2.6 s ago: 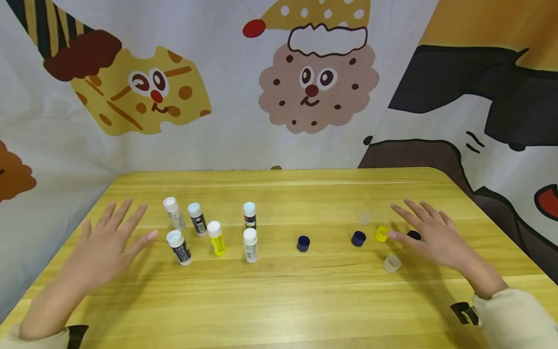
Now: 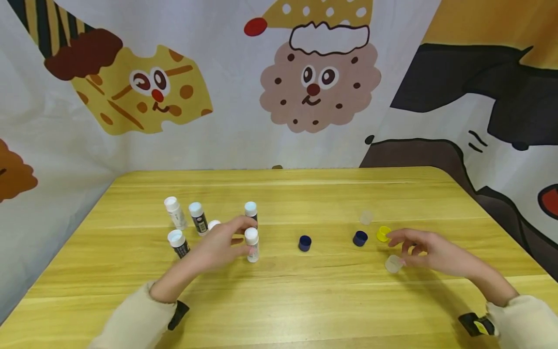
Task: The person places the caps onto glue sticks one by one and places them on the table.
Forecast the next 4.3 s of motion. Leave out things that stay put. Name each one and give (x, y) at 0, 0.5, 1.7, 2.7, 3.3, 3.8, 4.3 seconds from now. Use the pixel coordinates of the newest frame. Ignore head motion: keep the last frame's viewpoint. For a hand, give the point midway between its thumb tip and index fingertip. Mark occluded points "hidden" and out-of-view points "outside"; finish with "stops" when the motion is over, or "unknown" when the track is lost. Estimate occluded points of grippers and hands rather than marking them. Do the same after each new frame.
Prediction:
white glue stick: (252, 245) (252, 245) (252, 245) hidden (257, 244) (267, 244) (274, 243)
clear plastic cap: (394, 263) (394, 263) (395, 264) (385, 246) (365, 239) (345, 236) (327, 239)
right hand: (395, 251) (395, 261) (395, 266) (385, 249) (365, 241) (345, 239) (326, 243)

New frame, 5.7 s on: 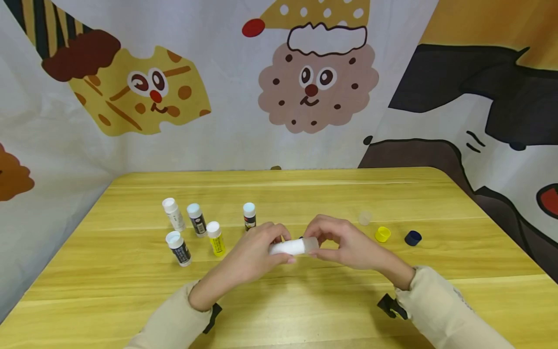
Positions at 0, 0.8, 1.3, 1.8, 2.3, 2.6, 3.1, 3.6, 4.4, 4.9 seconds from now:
clear plastic cap: (310, 245) (306, 242) (305, 243) (304, 244) (302, 243) (302, 242) (301, 243) (302, 242) (300, 240) (301, 237)

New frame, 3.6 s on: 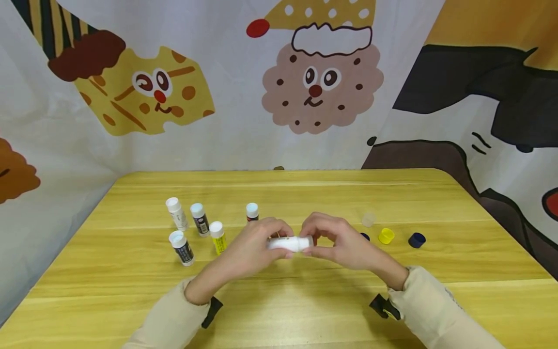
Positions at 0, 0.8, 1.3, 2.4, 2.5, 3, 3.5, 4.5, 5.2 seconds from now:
white glue stick: (287, 244) (285, 242) (286, 242) (293, 243) (294, 243) (302, 239) (320, 226) (351, 210) (364, 199)
clear plastic cap: (305, 243) (303, 241) (304, 239) (312, 231) (312, 231) (320, 225) (336, 212) (363, 196) (375, 187)
left hand: (294, 250) (292, 246) (293, 245) (293, 244) (292, 242) (286, 237) (278, 234) (237, 212) (196, 202)
right hand: (303, 248) (303, 246) (305, 244) (312, 234) (312, 234) (319, 228) (335, 215) (363, 197) (375, 186)

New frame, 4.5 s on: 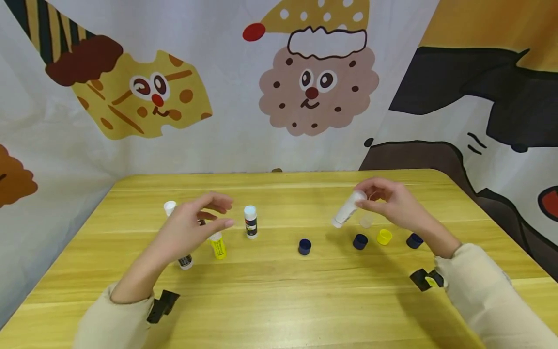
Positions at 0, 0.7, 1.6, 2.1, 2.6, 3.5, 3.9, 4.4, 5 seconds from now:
white glue stick: (348, 210) (361, 200) (392, 192) (407, 194) (419, 197) stops
clear plastic cap: (359, 197) (371, 187) (404, 180) (419, 182) (429, 186) stops
left hand: (234, 214) (194, 204) (159, 210) (146, 216) (141, 226) (135, 239) (146, 243) (158, 244) (165, 243)
right hand: (359, 198) (372, 187) (404, 179) (420, 179) (430, 182) (431, 186) (431, 188) (437, 191) (434, 202)

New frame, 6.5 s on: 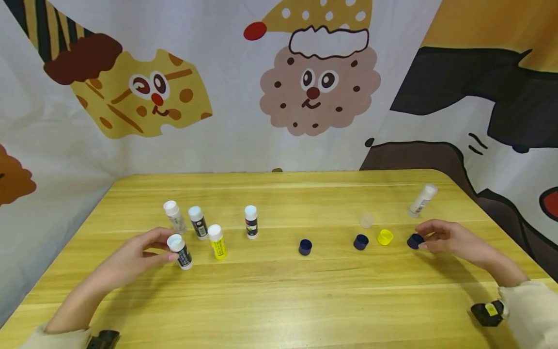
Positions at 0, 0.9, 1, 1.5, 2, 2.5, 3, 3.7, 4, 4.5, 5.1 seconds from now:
dark blue glue stick: (180, 252) (180, 252) (180, 252) (179, 250) (174, 245) (170, 245) (177, 250) (208, 264) (218, 268) (231, 270) (245, 267)
dark blue cap: (415, 241) (416, 243) (416, 243) (415, 242) (415, 241) (416, 233) (406, 228) (379, 226) (364, 232) (347, 240) (328, 244)
left hand: (180, 245) (181, 248) (182, 248) (180, 246) (174, 241) (175, 239) (187, 243) (220, 258) (231, 263) (244, 267) (258, 269)
right hand: (421, 237) (420, 242) (420, 242) (420, 241) (420, 241) (419, 233) (408, 229) (380, 229) (368, 235) (348, 243) (325, 248)

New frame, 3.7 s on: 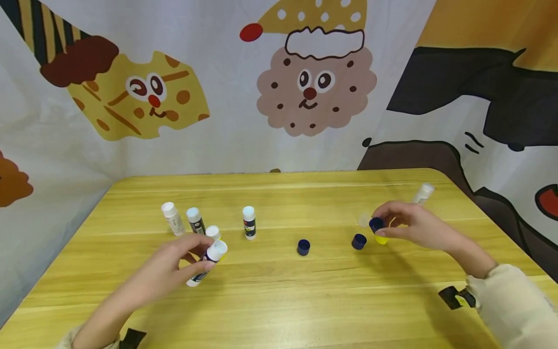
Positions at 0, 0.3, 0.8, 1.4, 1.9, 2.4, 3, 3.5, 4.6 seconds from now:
dark blue glue stick: (206, 265) (216, 269) (229, 270) (243, 268) (257, 266) (267, 265) (272, 267) stops
dark blue cap: (377, 225) (362, 231) (344, 239) (326, 244) (311, 249) (301, 256) (299, 259) stops
left hand: (217, 258) (229, 263) (242, 267) (256, 269) (269, 267) (279, 268) (283, 271) stops
right hand: (378, 228) (365, 234) (346, 243) (323, 248) (308, 253) (298, 261) (295, 265) stops

